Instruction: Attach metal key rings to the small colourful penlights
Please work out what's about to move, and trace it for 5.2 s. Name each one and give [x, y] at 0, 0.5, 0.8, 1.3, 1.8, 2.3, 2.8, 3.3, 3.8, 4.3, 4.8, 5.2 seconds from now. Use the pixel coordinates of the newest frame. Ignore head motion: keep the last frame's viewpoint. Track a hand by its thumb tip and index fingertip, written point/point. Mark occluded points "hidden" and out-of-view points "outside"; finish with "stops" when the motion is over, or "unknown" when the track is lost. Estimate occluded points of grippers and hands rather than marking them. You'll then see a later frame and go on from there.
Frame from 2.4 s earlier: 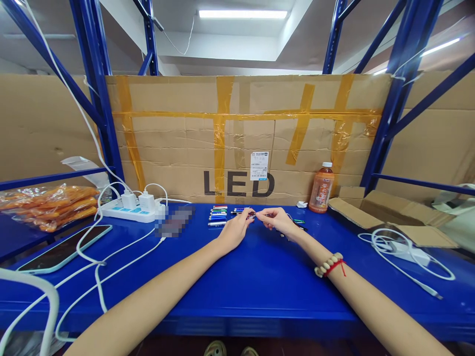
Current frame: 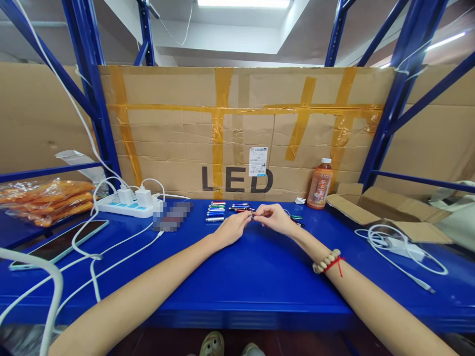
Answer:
left hand: [250, 219]/[253, 222] [248, 218]/[254, 217] [248, 218]/[254, 215] [249, 218]/[255, 213] [247, 217]/[251, 210] [247, 217]/[251, 216] [248, 216]/[250, 216] [248, 216]/[253, 209] [247, 216]/[250, 212] stops

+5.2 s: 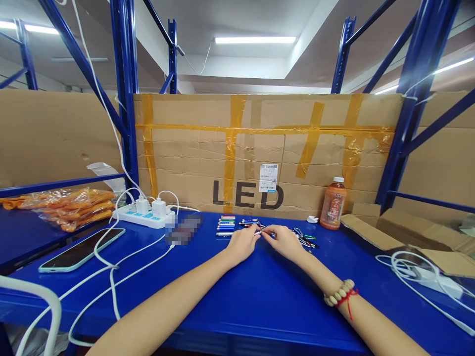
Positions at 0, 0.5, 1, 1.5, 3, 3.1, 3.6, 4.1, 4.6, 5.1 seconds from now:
left hand: [259, 235]/[260, 232] [259, 234]/[260, 231] [259, 232]/[260, 230] [261, 232]/[265, 224] [260, 231]/[263, 227] [262, 231]/[263, 226] [259, 234]/[262, 221] [261, 233]/[262, 223] [260, 232]/[261, 227] [260, 233]/[258, 232]
right hand: [264, 232]/[261, 234] [263, 230]/[263, 237] [261, 228]/[260, 236] [262, 225]/[262, 235] [261, 224]/[259, 227] [263, 222]/[261, 226] [259, 226]/[257, 229] [261, 224]/[259, 227] [263, 223]/[262, 226] [259, 226]/[262, 229]

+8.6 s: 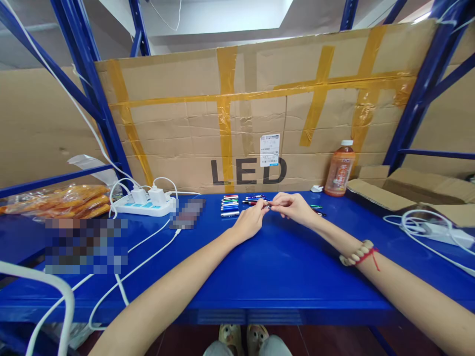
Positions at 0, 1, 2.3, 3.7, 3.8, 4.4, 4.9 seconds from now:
right hand: [270, 209]/[270, 208] [267, 205]/[269, 209] [267, 202]/[270, 211] [266, 206]/[272, 214] [266, 206]/[273, 214] [268, 209]/[274, 216] [267, 211]/[270, 220]

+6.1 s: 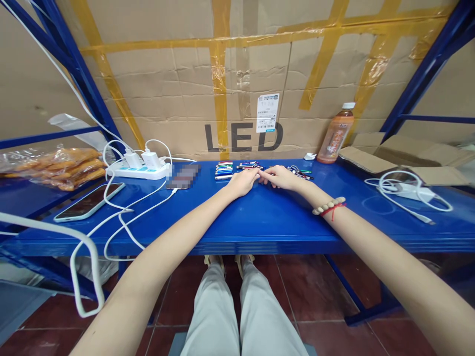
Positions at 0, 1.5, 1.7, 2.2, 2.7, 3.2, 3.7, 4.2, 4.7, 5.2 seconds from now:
left hand: [260, 175]/[258, 177] [256, 168]/[261, 171] [259, 169]/[264, 168] [259, 174]/[261, 174] [256, 172]/[258, 172] stops
right hand: [257, 173]/[260, 183] [260, 170]/[259, 170] [262, 170]/[261, 171] [261, 172]/[265, 175] [259, 170]/[261, 173] [257, 164]/[261, 170] [285, 165]/[286, 167] [284, 167]/[281, 162] [285, 170]/[280, 169] [285, 168]/[283, 166]

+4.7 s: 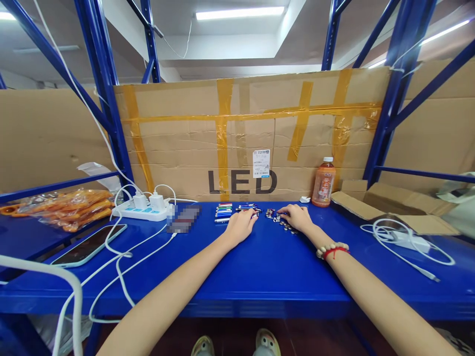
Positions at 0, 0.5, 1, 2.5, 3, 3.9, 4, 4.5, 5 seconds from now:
small metal key ring: hidden hidden [282, 208] [259, 209] [257, 210] [266, 224] [266, 224] [263, 225] [260, 218]
right hand: [283, 215]/[278, 213] [282, 213]/[280, 211] [282, 211]/[282, 209] [261, 206]/[256, 202] [260, 210]/[254, 207] [260, 211]/[262, 212] [262, 209]/[262, 211] [263, 225]/[263, 225] [261, 221]/[259, 219]

